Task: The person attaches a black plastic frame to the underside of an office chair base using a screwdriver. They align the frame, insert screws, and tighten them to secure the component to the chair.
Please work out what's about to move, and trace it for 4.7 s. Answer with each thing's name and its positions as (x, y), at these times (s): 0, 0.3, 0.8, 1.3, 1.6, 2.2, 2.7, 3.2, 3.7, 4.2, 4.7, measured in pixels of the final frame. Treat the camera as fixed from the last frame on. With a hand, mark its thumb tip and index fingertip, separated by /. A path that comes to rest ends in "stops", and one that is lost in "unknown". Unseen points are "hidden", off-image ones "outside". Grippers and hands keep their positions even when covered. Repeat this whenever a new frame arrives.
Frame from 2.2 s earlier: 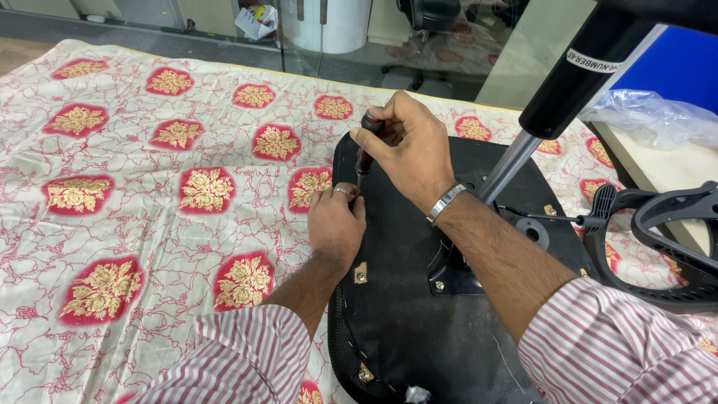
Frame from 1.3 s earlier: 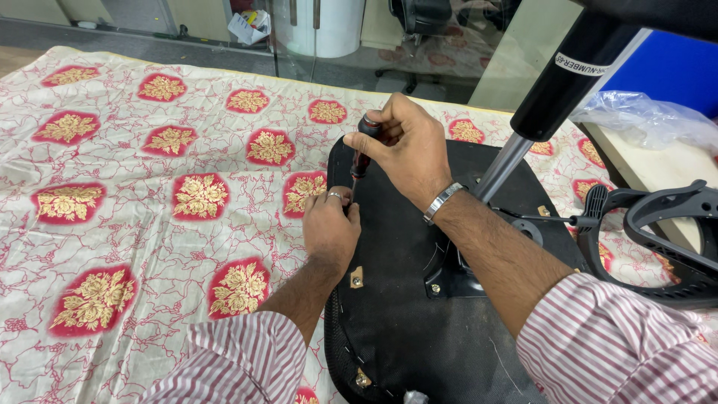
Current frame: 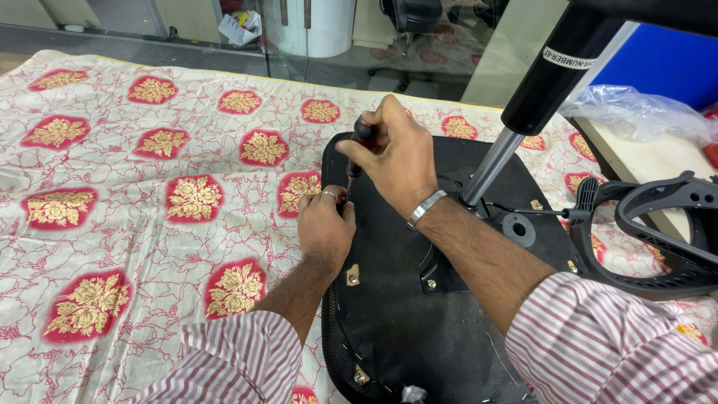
red and black screwdriver: (355, 164) (359, 162) (359, 167) (457, 178) (578, 266) (546, 262) (606, 289) (554, 299) (565, 298) stops
left hand: (348, 206)/(343, 198) (348, 205)/(344, 198) (349, 209)/(338, 189) (346, 208)/(339, 193) (345, 208)/(332, 192) (359, 265)/(325, 247) (410, 292)/(406, 280) (410, 295)/(406, 283) (415, 297)/(413, 284) (509, 341)/(511, 333) (556, 319)/(547, 314)
right hand: (344, 144)/(373, 129) (350, 142)/(381, 125) (348, 152)/(381, 135) (476, 155)/(521, 128) (579, 187)/(589, 186) (494, 257)/(509, 223) (630, 247)/(643, 234) (554, 287)/(578, 269) (567, 331)/(583, 315) (581, 329)/(589, 314) (704, 262)/(684, 273)

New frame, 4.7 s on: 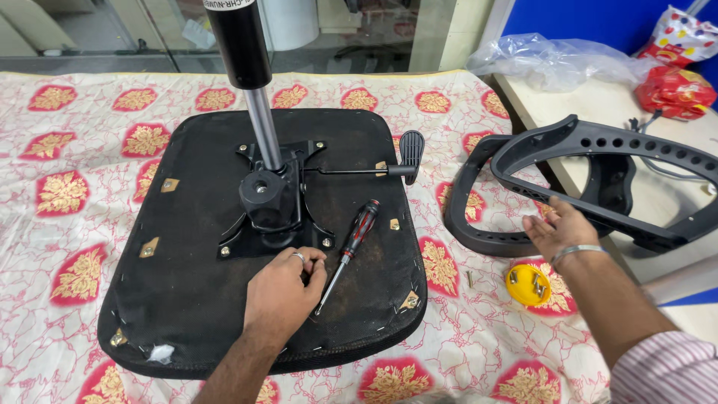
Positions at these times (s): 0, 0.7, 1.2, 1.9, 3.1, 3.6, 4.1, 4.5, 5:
red and black screwdriver: (350, 249) (350, 249) (350, 249) (350, 249) (350, 249) (350, 249) (336, 245) (206, 217) (173, 214)
black plastic armrest frame: (611, 180) (570, 171) (509, 128) (388, 210) (276, 230) (293, 252) (276, 263) (277, 263) (295, 256)
left hand: (321, 264)/(320, 260) (327, 256)/(324, 254) (311, 255)/(311, 246) (228, 222)/(254, 206) (113, 268)/(102, 256) (167, 256)/(140, 227) (176, 241)/(192, 236) (191, 226)/(205, 225) (205, 225)/(223, 218)
right hand: (556, 199)/(547, 213) (571, 190)/(562, 191) (505, 191)/(497, 199) (443, 278)/(434, 268) (319, 155)/(320, 132) (327, 222)/(352, 203) (337, 221)/(373, 190) (237, 205)/(259, 143) (203, 222)/(200, 171)

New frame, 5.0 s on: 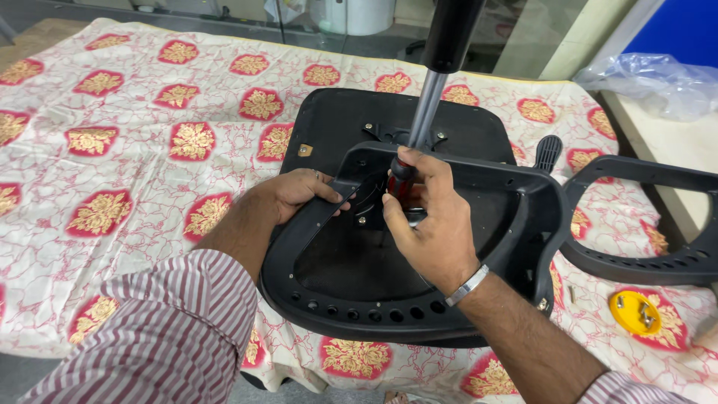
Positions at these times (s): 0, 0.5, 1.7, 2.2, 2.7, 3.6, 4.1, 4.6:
red and black screwdriver: (396, 185) (424, 187) (328, 114) (348, 116) (340, 113) (316, 120) stops
right hand: (391, 198)/(411, 151) (402, 204)/(432, 156) (359, 125)/(387, 72) (373, 125)/(389, 72) (354, 129)/(390, 76) (347, 116)/(355, 87) (348, 117)/(364, 92) (351, 120)/(362, 90)

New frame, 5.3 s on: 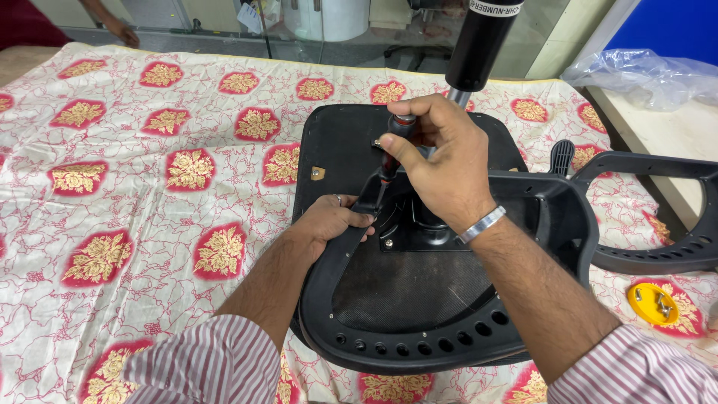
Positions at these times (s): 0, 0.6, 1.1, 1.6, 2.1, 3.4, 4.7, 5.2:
red and black screwdriver: (390, 160) (397, 155) (400, 157) (400, 156) (400, 155) (399, 154) (437, 175) (431, 177)
right hand: (385, 139)/(393, 110) (408, 140)/(408, 106) (404, 137)/(411, 106) (403, 134)/(411, 101) (406, 137)/(414, 100) (401, 139)/(416, 98) (443, 166)/(463, 119) (438, 169)/(457, 127)

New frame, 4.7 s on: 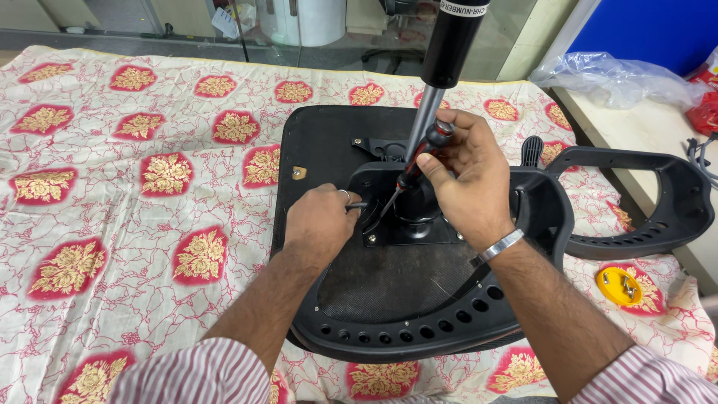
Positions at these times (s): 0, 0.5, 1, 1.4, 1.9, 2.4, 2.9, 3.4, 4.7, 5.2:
red and black screwdriver: (415, 168) (410, 171) (410, 175) (413, 175) (401, 182) (372, 185) (368, 193) stops
left hand: (358, 211)/(356, 202) (352, 215)/(354, 208) (363, 201)/(360, 200) (362, 255)/(362, 263) (344, 249)/(323, 230) (339, 253)/(335, 229) (335, 242)/(339, 241) (335, 239)/(339, 236) (337, 232)/(337, 236) (338, 233)/(338, 238)
right hand: (420, 160)/(437, 115) (416, 163)/(432, 122) (416, 166)/(431, 125) (421, 167)/(435, 126) (407, 174)/(423, 130) (379, 177)/(393, 129) (377, 180)/(393, 135) (360, 175)/(386, 133) (361, 170)/(397, 144) (364, 179)/(386, 151)

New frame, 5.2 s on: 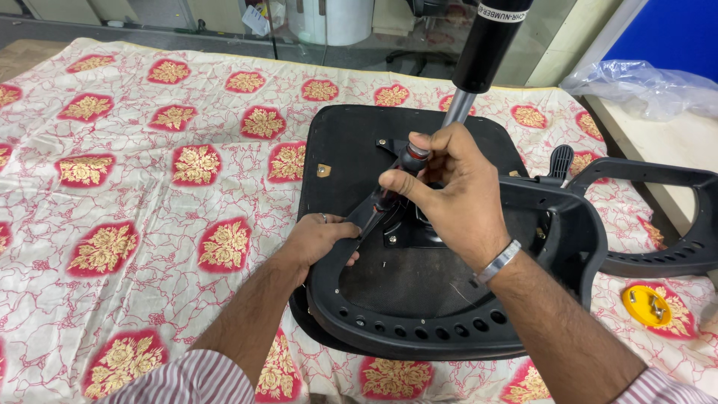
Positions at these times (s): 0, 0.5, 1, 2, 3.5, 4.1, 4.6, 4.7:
right hand: (390, 178)/(414, 151) (394, 168)/(411, 145) (396, 172)/(396, 134) (386, 171)/(397, 130) (398, 157)/(400, 115) (394, 166)/(397, 120) (391, 170)/(406, 121) (394, 170)/(407, 119)

